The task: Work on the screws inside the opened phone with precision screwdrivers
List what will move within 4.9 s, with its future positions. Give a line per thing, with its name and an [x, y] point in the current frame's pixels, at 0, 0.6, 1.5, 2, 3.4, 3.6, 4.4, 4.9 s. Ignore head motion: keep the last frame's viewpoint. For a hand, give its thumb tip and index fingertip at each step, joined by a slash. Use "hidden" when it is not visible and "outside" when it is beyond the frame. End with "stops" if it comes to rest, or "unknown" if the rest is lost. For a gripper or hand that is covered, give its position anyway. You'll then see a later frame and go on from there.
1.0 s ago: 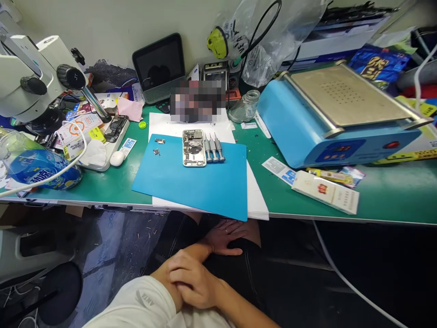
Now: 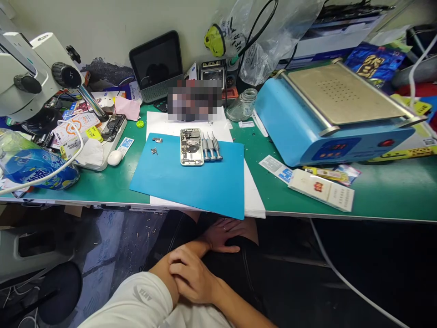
right hand: [177, 273]/[169, 274] [182, 270]/[176, 273] [169, 292]/[163, 292] [165, 293]/[153, 290] [171, 294]/[168, 288] [172, 294]/[172, 290] [172, 299]/[167, 293] [172, 296]/[167, 291]

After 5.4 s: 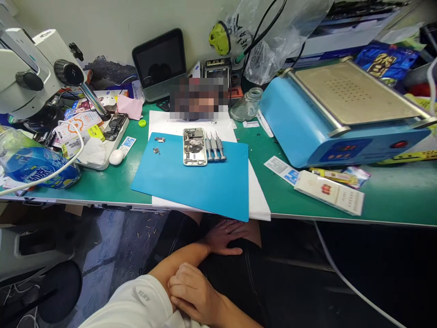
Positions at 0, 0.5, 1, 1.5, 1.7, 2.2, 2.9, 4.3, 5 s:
right hand: [173, 301]/[167, 298] [176, 297]/[168, 283] [174, 296]/[171, 292] [160, 289]/[145, 284] [175, 281]/[159, 259] [174, 296]/[162, 256] [178, 270]/[166, 253] outside/[140, 274] [191, 267]/[184, 249]

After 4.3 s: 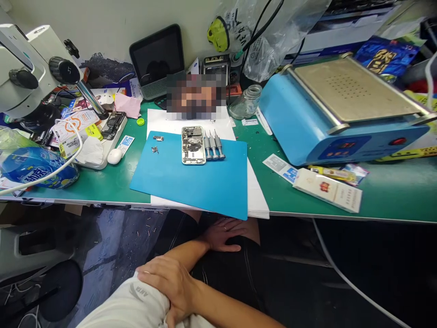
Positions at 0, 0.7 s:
right hand: outside/[139, 274] [191, 266]/[184, 248]

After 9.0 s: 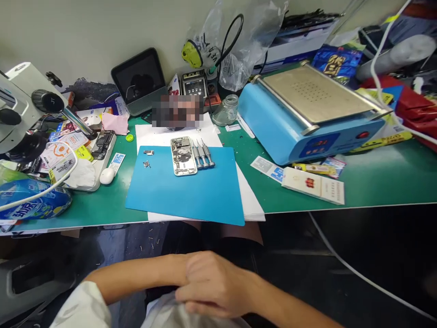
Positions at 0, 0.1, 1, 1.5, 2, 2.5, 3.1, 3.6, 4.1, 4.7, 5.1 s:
dark-handled precision screwdriver: [206, 151] [206, 151] [205, 151] [207, 144] [230, 155] [229, 153] [229, 152] [227, 152] [224, 151] [196, 149] [185, 154]
right hand: [182, 304]/[178, 299] [202, 251]/[193, 248] [208, 165]/[206, 164] [216, 157]/[207, 152] [237, 147]/[230, 144] [219, 153]/[225, 149] [217, 152]/[226, 140] [216, 153]/[221, 139] [215, 155]/[220, 134] [194, 156]/[194, 136] [186, 162]/[183, 141]

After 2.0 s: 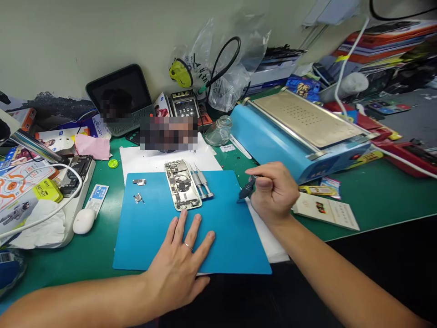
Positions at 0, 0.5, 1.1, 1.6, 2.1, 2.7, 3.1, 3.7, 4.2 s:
dark-handled precision screwdriver: [248, 189] [245, 186] [246, 185] [244, 185] [238, 183] [213, 189] [193, 191] stops
right hand: [258, 181]/[243, 174] [232, 185]/[238, 180] [227, 183]/[241, 171] [227, 184]/[236, 171] [224, 185]/[234, 164] [204, 193]/[216, 177] [192, 198]/[192, 178] [188, 198]/[185, 182] [190, 199]/[187, 182]

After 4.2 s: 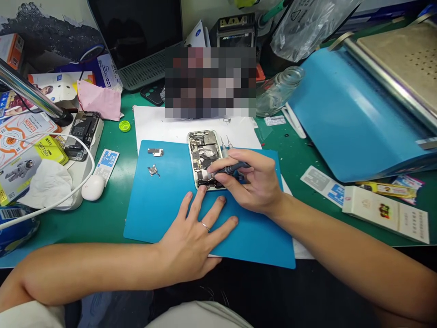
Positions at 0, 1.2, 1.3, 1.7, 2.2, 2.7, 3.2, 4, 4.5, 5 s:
dark-handled precision screwdriver: [226, 170] [229, 174] [230, 174] [229, 173] [230, 170] [228, 170] [228, 168] [234, 162] [232, 168] [230, 178]
right hand: [216, 177]/[225, 156] [216, 178]/[227, 165] [218, 177]/[229, 163] [214, 176]/[222, 154] [218, 171]/[225, 148] [215, 175]/[222, 152] [218, 173]/[226, 149] [223, 168]/[241, 137] [222, 177]/[234, 145] [223, 186]/[234, 156]

